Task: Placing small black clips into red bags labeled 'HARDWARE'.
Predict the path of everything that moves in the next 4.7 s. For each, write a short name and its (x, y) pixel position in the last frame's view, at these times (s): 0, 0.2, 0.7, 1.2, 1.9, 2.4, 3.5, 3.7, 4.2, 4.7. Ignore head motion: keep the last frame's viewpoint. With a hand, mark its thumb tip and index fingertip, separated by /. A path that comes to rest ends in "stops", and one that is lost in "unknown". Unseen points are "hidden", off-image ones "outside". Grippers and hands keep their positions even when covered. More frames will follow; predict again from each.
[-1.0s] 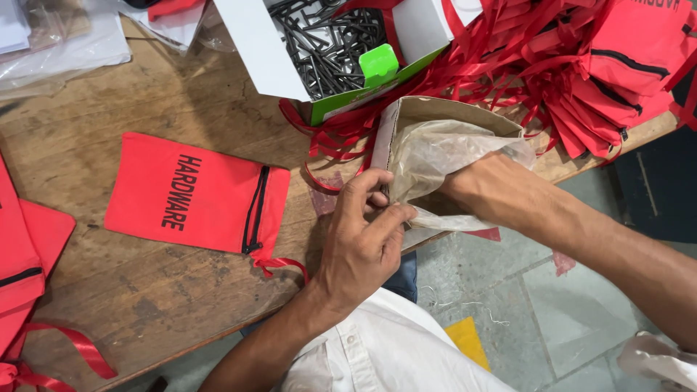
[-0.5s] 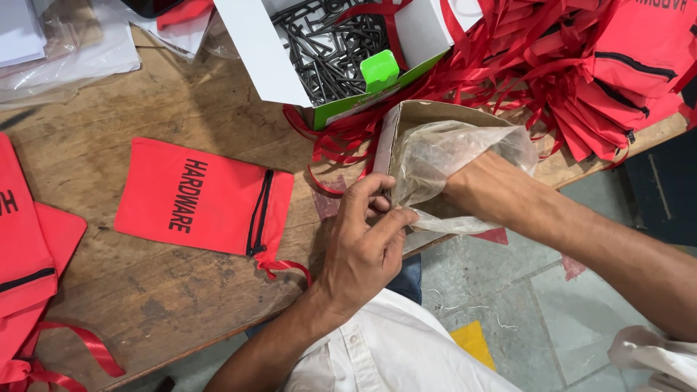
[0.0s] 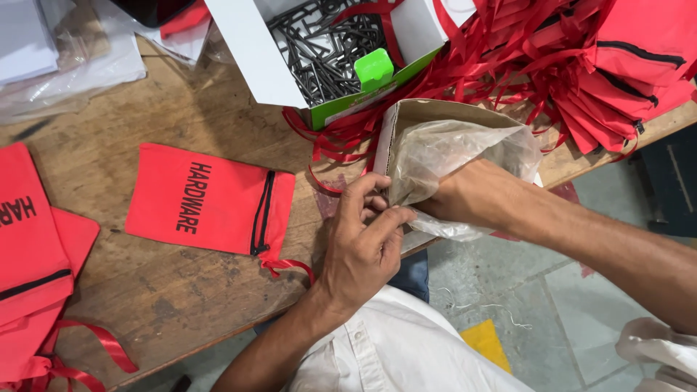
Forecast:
small black screws: hidden hidden (362, 275) (348, 265) (293, 245) (267, 243) (268, 230) stops
left hand: (393, 221)/(408, 211) (396, 220)/(408, 205) (348, 225)/(383, 212) (342, 226)/(365, 220) (255, 219)/(299, 181) (216, 230)/(261, 181) (210, 223)/(265, 171) (211, 222)/(264, 170) (205, 226)/(267, 170) (201, 228)/(266, 170)
right hand: (423, 205)/(411, 191) (450, 195)/(439, 171) (412, 264)/(369, 240) (423, 196)/(427, 188) (460, 225)/(441, 206) (305, 235)/(294, 218) (305, 249)/(273, 240) (311, 245)/(286, 233) (308, 265)/(273, 243) (312, 243)/(284, 218)

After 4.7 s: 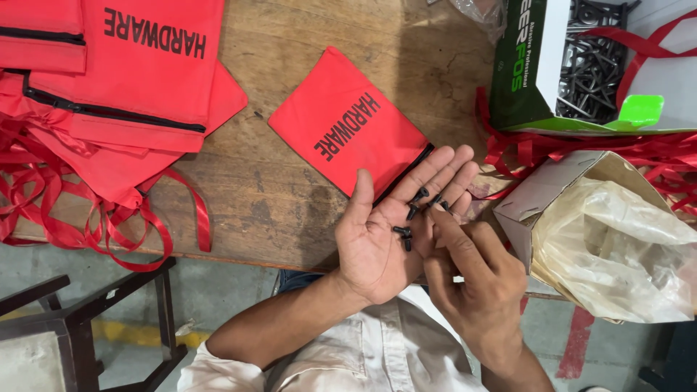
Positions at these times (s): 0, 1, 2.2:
small black screws: (417, 216) (425, 218) (443, 224)
left hand: (355, 168)/(450, 150) (361, 167)/(452, 147) (409, 210)/(476, 172)
right hand: (437, 246)/(437, 209) (522, 242)/(519, 189) (488, 202)/(450, 180)

